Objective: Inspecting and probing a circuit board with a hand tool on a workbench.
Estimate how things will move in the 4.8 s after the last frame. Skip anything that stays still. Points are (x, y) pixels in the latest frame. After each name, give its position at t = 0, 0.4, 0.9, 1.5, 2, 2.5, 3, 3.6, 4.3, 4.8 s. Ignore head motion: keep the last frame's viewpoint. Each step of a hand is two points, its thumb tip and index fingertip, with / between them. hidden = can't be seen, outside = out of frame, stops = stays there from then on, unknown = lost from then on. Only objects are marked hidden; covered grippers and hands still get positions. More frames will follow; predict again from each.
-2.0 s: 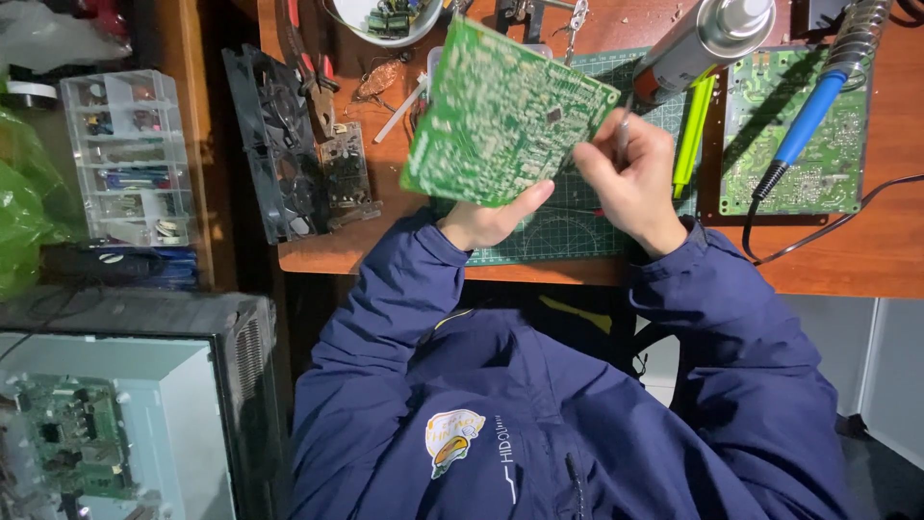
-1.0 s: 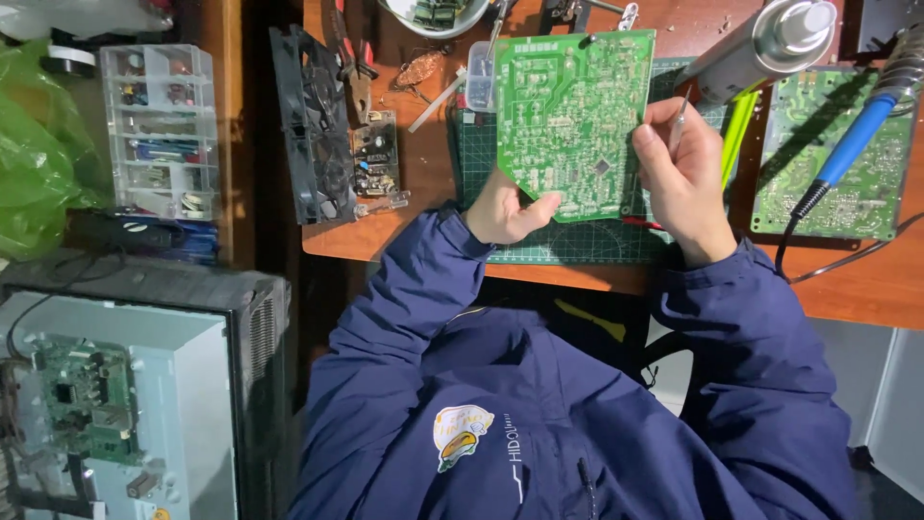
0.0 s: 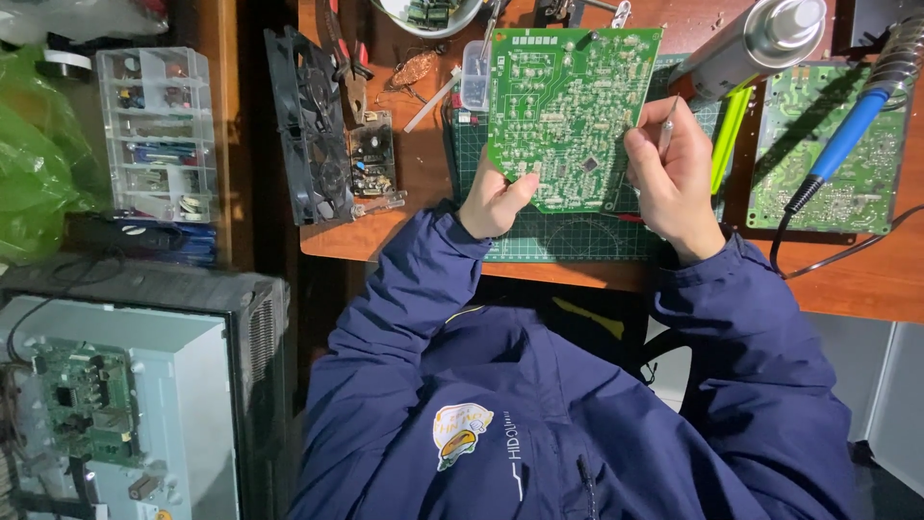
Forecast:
green circuit board with cut corner: (570, 118) (571, 117) (572, 114) (571, 117) (566, 123) (566, 123) (578, 116) (540, 87) (535, 82) (545, 91)
silver craft knife: (666, 136) (664, 136) (663, 135) (664, 137) (665, 142) (662, 138) (678, 132) (670, 120) (680, 208) (620, 222)
left hand: (536, 171)/(536, 122) (539, 170)/(499, 175) (539, 168)/(506, 179) (528, 162)/(537, 130) (522, 175)/(511, 126) (535, 167)/(528, 114) (525, 174)/(535, 137) (533, 150)/(514, 96) (528, 150)/(505, 89) (542, 160)/(518, 92)
right hand: (632, 129)/(636, 139) (636, 130)/(642, 142) (636, 128)/(640, 138) (636, 135)/(630, 128) (638, 138)/(630, 131) (641, 139)/(631, 128) (650, 125)/(639, 118) (685, 112)/(685, 109) (645, 188)/(624, 170) (585, 195)/(596, 189)

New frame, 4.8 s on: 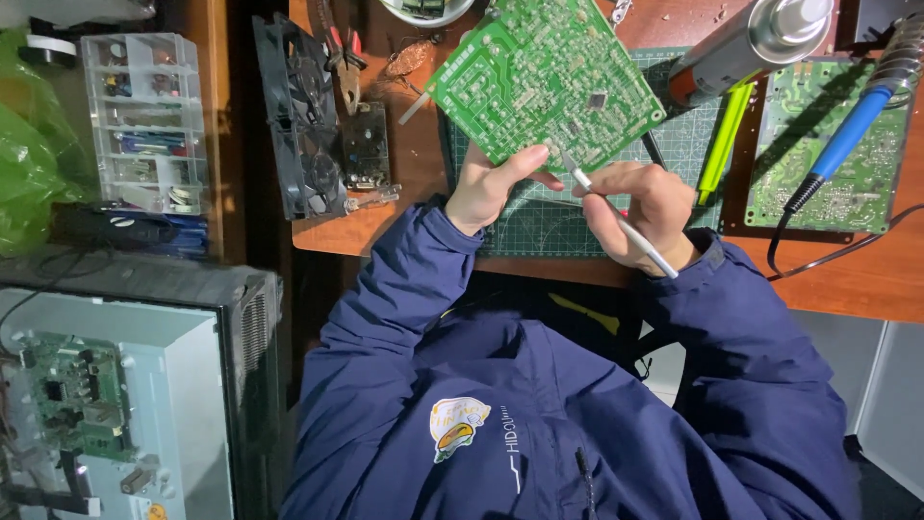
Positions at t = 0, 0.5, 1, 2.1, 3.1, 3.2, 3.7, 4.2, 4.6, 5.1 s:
silver craft knife: (621, 221) (629, 219) (627, 216) (627, 204) (639, 208) (636, 212) (609, 213) (600, 209) (601, 205) (597, 213)
left hand: (541, 155)/(517, 85) (539, 158)/(518, 82) (538, 166)/(518, 93) (543, 171)/(525, 100) (545, 165)/(522, 103) (542, 165)/(525, 106) (545, 169)/(530, 105) (535, 160)/(519, 99) (537, 159)/(519, 87) (542, 153)/(532, 98)
right hand: (586, 193)/(597, 187) (601, 191)/(600, 197) (598, 192)/(599, 195) (594, 185)/(604, 176) (607, 179)/(598, 187) (607, 178)/(607, 170) (582, 199)/(579, 185) (576, 201)/(568, 176) (580, 196)/(570, 174) (567, 204)/(571, 181)

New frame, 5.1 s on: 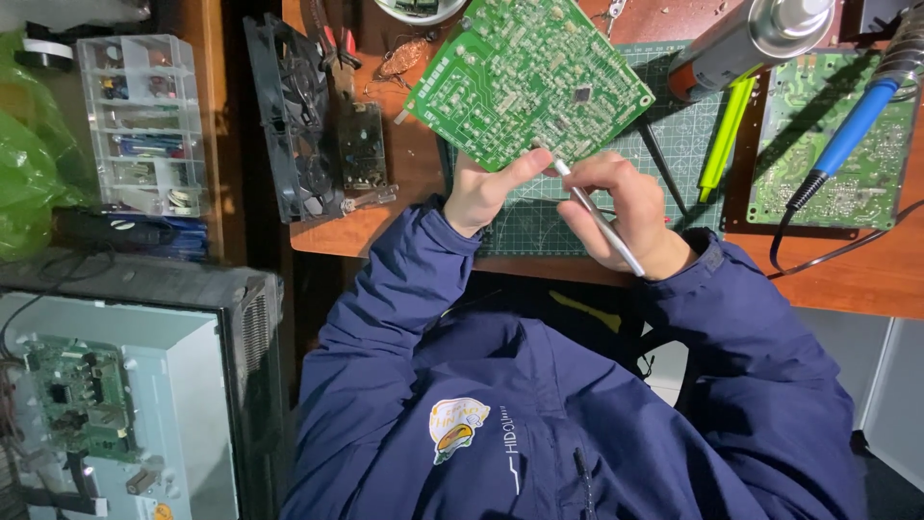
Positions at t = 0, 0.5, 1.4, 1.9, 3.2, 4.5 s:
green circuit board with cut corner: (530, 84) (476, 68) (509, 73) stops
silver craft knife: (595, 212) (577, 163) (585, 175) (586, 173) (593, 169) (593, 169)
left hand: (539, 152)/(528, 96) (504, 137)/(498, 103) (538, 143)/(542, 138) (537, 156)/(518, 113) (534, 157)/(501, 100) (545, 152)/(493, 83)
right hand: (564, 203)/(568, 180) (576, 193)/(572, 149) (580, 173)/(558, 154) (581, 172)/(559, 151) (590, 164)/(567, 161) (587, 162)/(569, 163)

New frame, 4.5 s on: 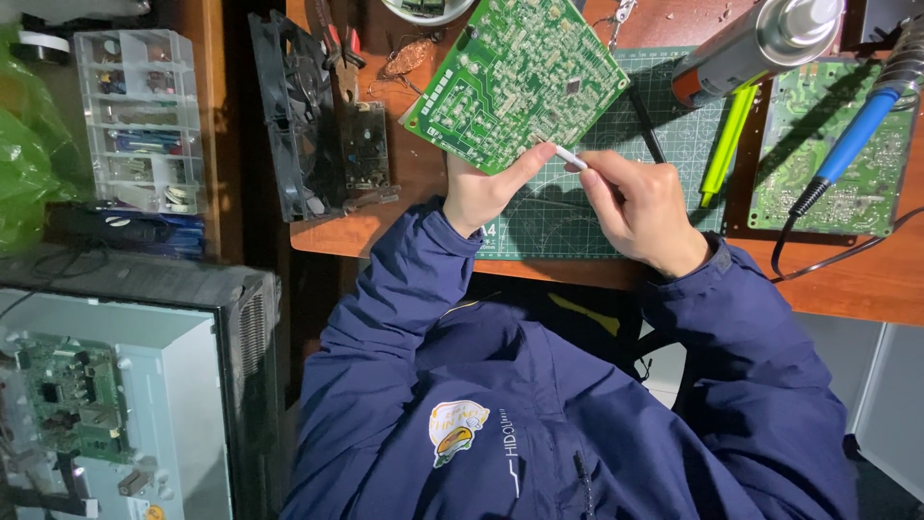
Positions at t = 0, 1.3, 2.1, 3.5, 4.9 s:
left hand: (549, 156)/(499, 85) (551, 155)/(494, 85) (546, 157)/(495, 89) (538, 155)/(501, 83) (523, 151)/(497, 84)

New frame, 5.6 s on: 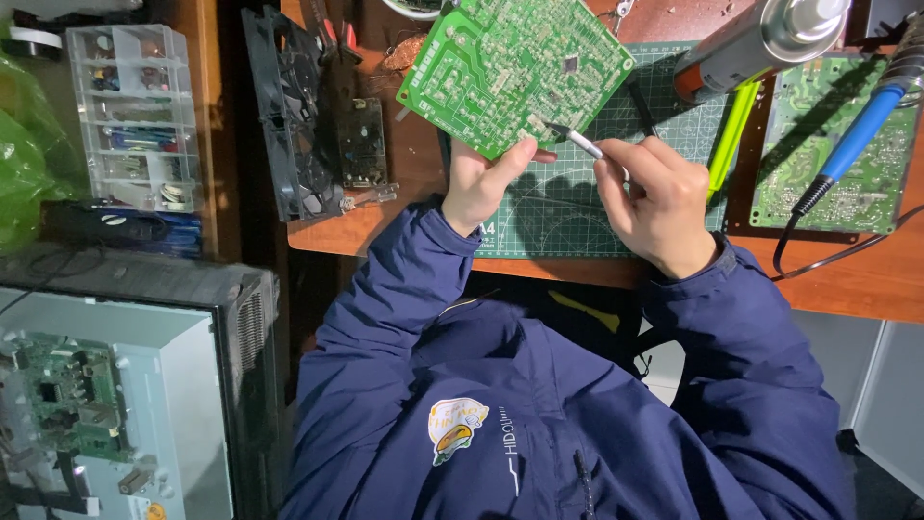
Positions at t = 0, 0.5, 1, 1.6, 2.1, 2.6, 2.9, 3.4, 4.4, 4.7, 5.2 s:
green circuit board with cut corner: (515, 69) (537, 76) (519, 66) (521, 66) (524, 65) (521, 65) (517, 66) (523, 64) (533, 65) (524, 63) (525, 66)
left hand: (529, 147)/(498, 71) (554, 162)/(520, 85) (543, 155)/(516, 82) (537, 151)/(511, 79) (539, 150)/(517, 81) (540, 152)/(514, 77) (537, 148)/(519, 83) (540, 149)/(521, 83) (547, 151)/(525, 77) (540, 148)/(521, 81) (542, 150)/(523, 87)

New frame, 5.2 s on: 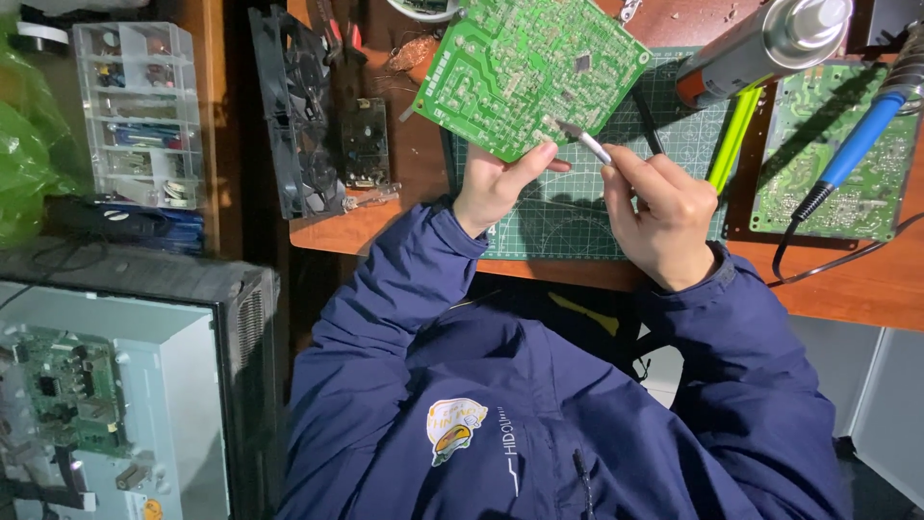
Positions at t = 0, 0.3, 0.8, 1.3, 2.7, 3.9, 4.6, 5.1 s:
left hand: (546, 153)/(528, 89) (548, 151)/(527, 82) (549, 152)/(532, 86) (550, 153)/(533, 90) (552, 155)/(545, 101) (551, 155)/(534, 90) stops

